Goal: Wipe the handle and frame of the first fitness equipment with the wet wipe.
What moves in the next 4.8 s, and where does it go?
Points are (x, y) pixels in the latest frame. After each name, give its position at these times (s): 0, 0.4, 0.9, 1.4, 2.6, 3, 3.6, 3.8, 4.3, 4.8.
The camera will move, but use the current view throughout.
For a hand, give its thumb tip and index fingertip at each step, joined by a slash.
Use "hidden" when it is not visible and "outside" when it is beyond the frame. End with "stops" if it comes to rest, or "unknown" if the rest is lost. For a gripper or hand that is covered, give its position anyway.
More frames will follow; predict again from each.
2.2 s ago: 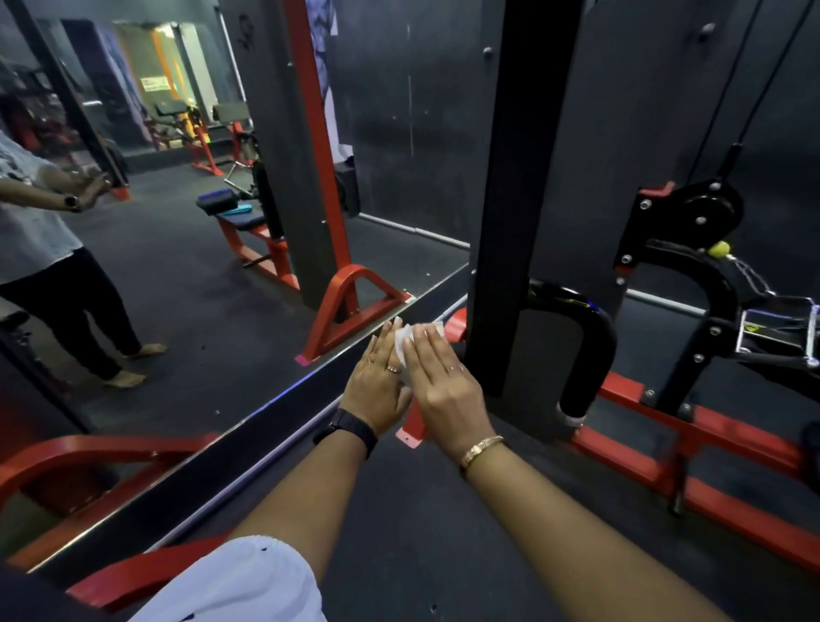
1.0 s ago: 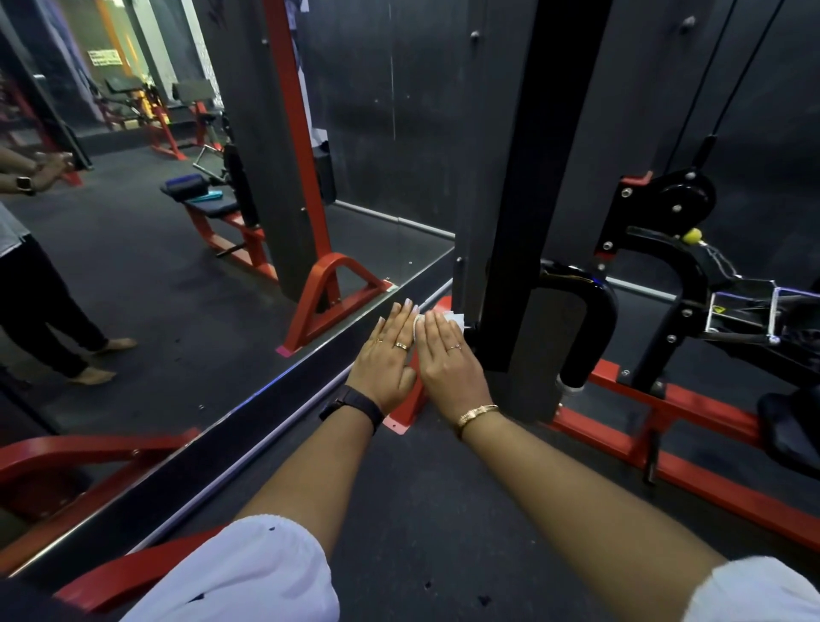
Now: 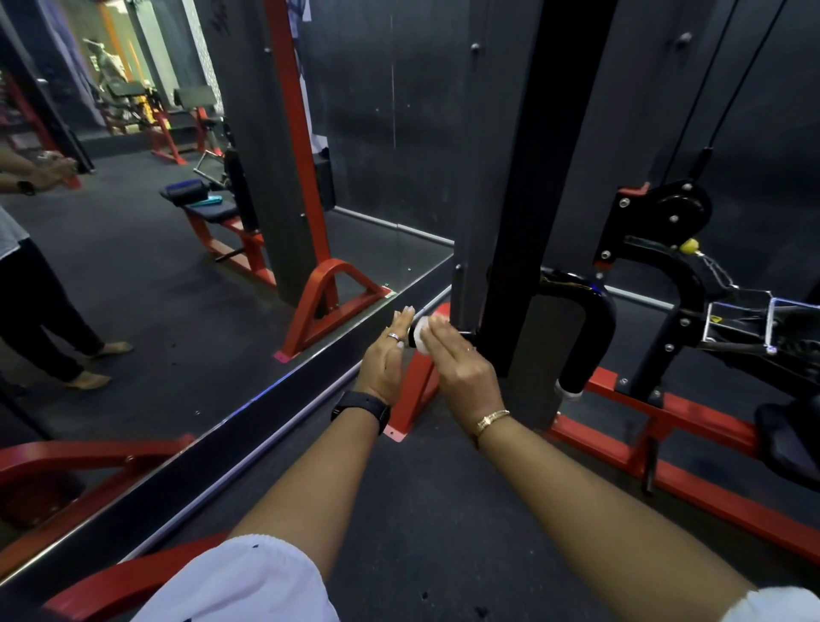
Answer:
white wet wipe: (422, 333) (403, 322) (404, 344) (432, 342) (444, 321) (431, 316) (433, 339) (422, 336) (421, 327) (447, 343)
left hand: (412, 337)/(412, 314) (378, 322)/(407, 313) (390, 333)/(420, 329) (404, 335)/(417, 322) (414, 379)/(398, 327) (415, 381)/(400, 324) (411, 369)/(400, 327) (400, 344)/(401, 319) (395, 330)/(406, 312) (432, 345)/(412, 316)
right hand: (442, 349)/(427, 325) (401, 353)/(391, 337) (426, 352)/(422, 329) (449, 364)/(436, 333) (446, 346)/(443, 320) (447, 344)/(441, 305) (431, 377)/(420, 347) (436, 363)/(422, 336) (433, 351)/(421, 323) (451, 370)/(444, 339)

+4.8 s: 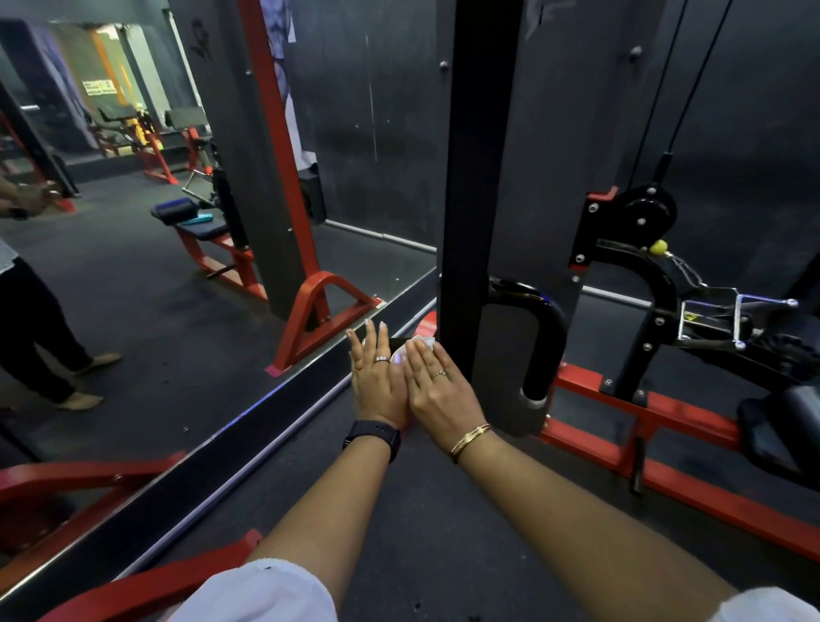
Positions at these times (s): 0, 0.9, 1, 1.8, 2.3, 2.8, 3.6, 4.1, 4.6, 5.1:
white wet wipe: (410, 349) hidden hidden (544, 299) (530, 300) (474, 307) (401, 316) (368, 359) (389, 360) (406, 368)
left hand: (394, 352)/(378, 324) (402, 369)/(387, 337) (400, 369)/(385, 338) (560, 330)/(538, 281) (544, 316)/(525, 273) (561, 315)/(527, 287) (444, 319)/(441, 292) (396, 356)/(397, 336) (422, 373)/(426, 342) (450, 361)/(446, 336)
right hand: (414, 375)/(407, 345) (428, 403)/(407, 391) (440, 394)/(412, 385) (562, 314)/(554, 284) (532, 301)/(529, 279) (530, 319)/(531, 291) (407, 316)/(404, 306) (367, 348)/(361, 358) (395, 358)/(397, 367) (396, 362)/(402, 365)

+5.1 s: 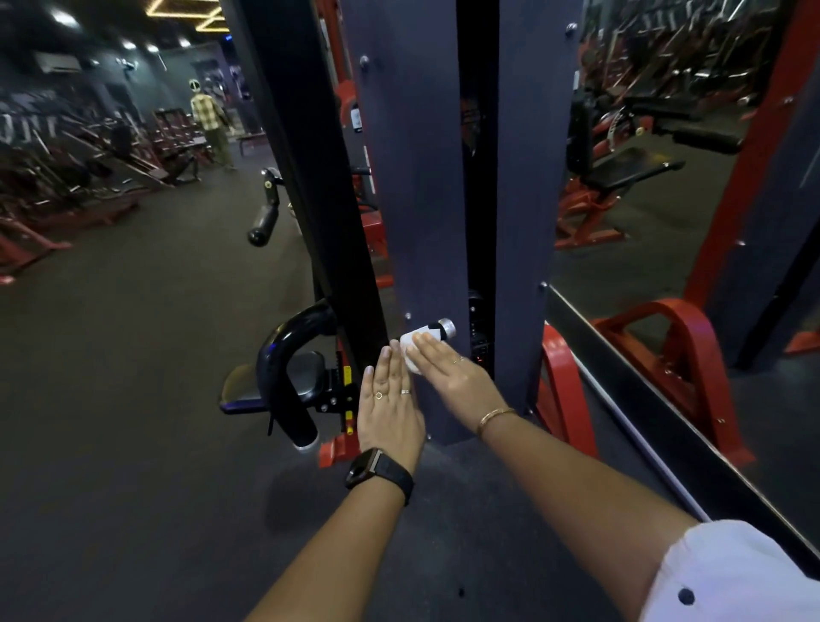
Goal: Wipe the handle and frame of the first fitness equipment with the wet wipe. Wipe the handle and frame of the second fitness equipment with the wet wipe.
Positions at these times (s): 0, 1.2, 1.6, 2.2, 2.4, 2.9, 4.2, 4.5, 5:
white wet wipe: (414, 346) (422, 334) (447, 337) (439, 345) (456, 375) (475, 399) (255, 509) (125, 491) outside
left hand: (400, 396)/(385, 347) (421, 378)/(407, 333) (422, 376)/(405, 330) (426, 377)/(402, 330) (448, 378)/(439, 336) (496, 402)/(487, 386) (246, 497)/(247, 501) (120, 481)/(120, 484) outside
right hand: (443, 365)/(414, 340) (450, 341)/(423, 318) (455, 355)/(447, 319) (460, 375)/(434, 347) (464, 375)/(440, 365) (476, 399)/(483, 396) (255, 508)/(253, 498) (134, 481)/(133, 475) outside

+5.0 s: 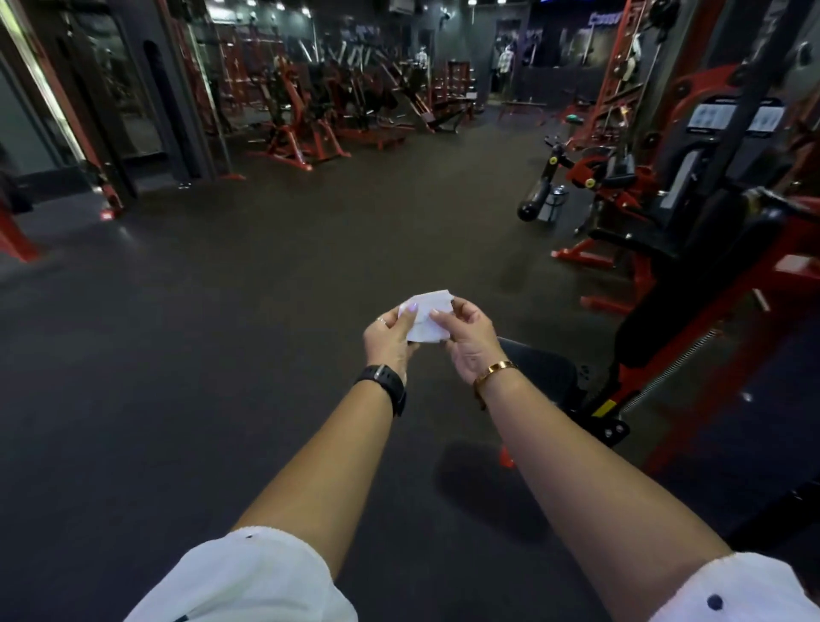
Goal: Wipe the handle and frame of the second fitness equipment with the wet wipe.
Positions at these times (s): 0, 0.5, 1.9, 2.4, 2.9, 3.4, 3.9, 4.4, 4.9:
white wet wipe: (427, 317) (407, 227) (423, 153) (499, 148) (555, 151) (610, 161) (666, 145) (689, 139) (694, 137)
left hand: (414, 305)/(414, 306) (393, 232)/(392, 216) (416, 154)/(419, 148) (497, 146)/(500, 143) (556, 147)/(558, 144) (612, 159)/(617, 154) (666, 141)/(669, 135) (694, 124)/(704, 127) (699, 126)/(713, 136)
right hand: (429, 314)/(437, 299) (415, 232)/(415, 217) (425, 153)/(428, 145) (504, 147)/(504, 142) (560, 153)/(559, 147) (617, 156)/(616, 155) (670, 150)/(669, 142) (692, 142)/(695, 139) (692, 136)/(697, 136)

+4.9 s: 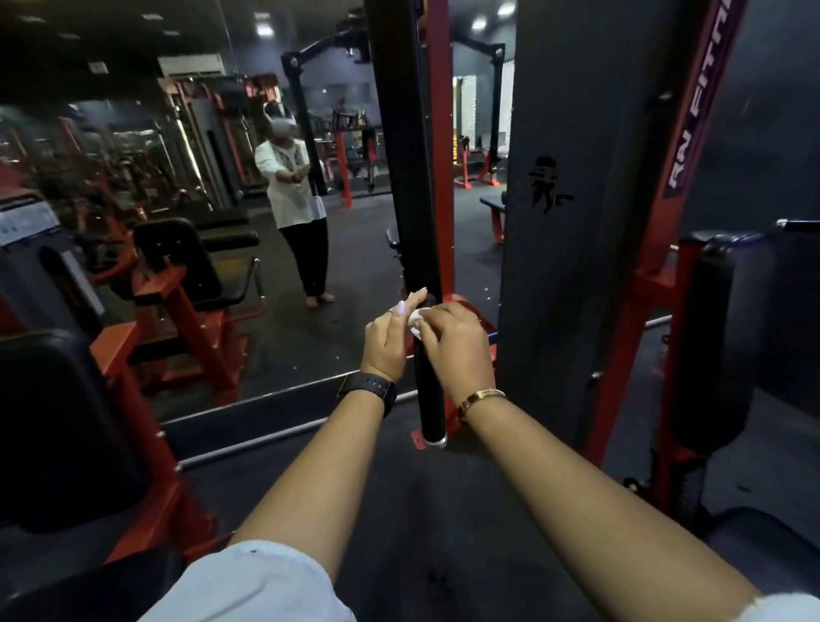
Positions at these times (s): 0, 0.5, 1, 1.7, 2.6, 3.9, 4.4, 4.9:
white wet wipe: (418, 321) (417, 321) (429, 326) (426, 354) (411, 320) (422, 371) (423, 388) (423, 373)
left hand: (401, 301)/(425, 294) (398, 299)/(427, 299) (410, 308)/(431, 299) (417, 317)/(430, 301) (422, 316)/(447, 282) (395, 334)/(441, 294) stops
right hand: (421, 321)/(419, 314) (419, 329)/(418, 313) (422, 351)/(419, 335) (436, 379)/(426, 356) (426, 345)/(417, 312) (449, 401)/(419, 367) (450, 413)/(419, 391) (433, 413)/(412, 397)

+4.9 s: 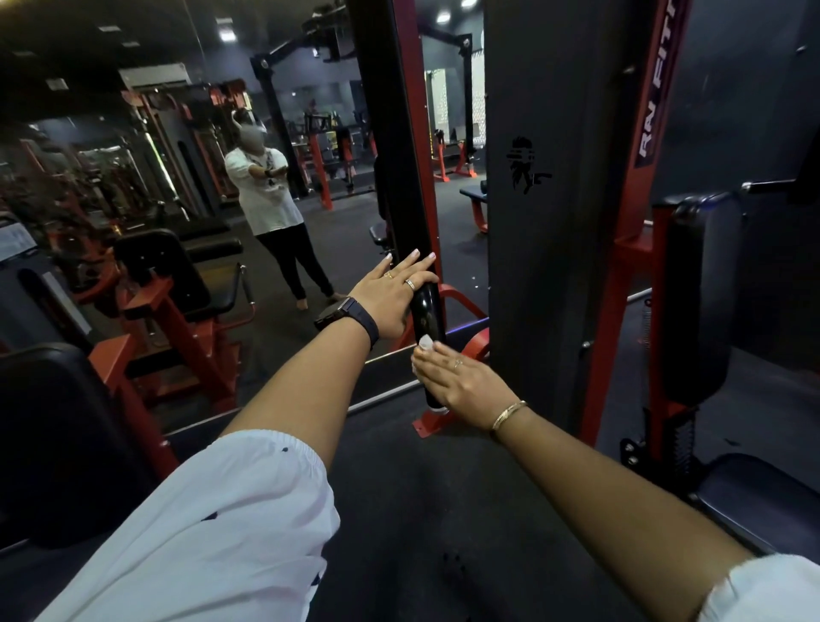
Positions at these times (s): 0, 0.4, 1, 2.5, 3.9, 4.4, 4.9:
white wet wipe: (425, 345) (431, 320) (441, 311) (435, 409) (423, 380) (413, 312) (411, 294)
left hand: (398, 314)/(437, 274) (400, 314)/(436, 274) (402, 312)/(436, 274) (397, 319)/(437, 275) (410, 335)/(409, 285) (418, 341)/(397, 291) (411, 338)/(392, 291)
right hand: (438, 382)/(417, 368) (439, 363)/(414, 341) (451, 356)/(428, 316) (448, 434)/(434, 423) (439, 410)/(420, 373) (419, 335)/(402, 312) (415, 310)/(398, 286)

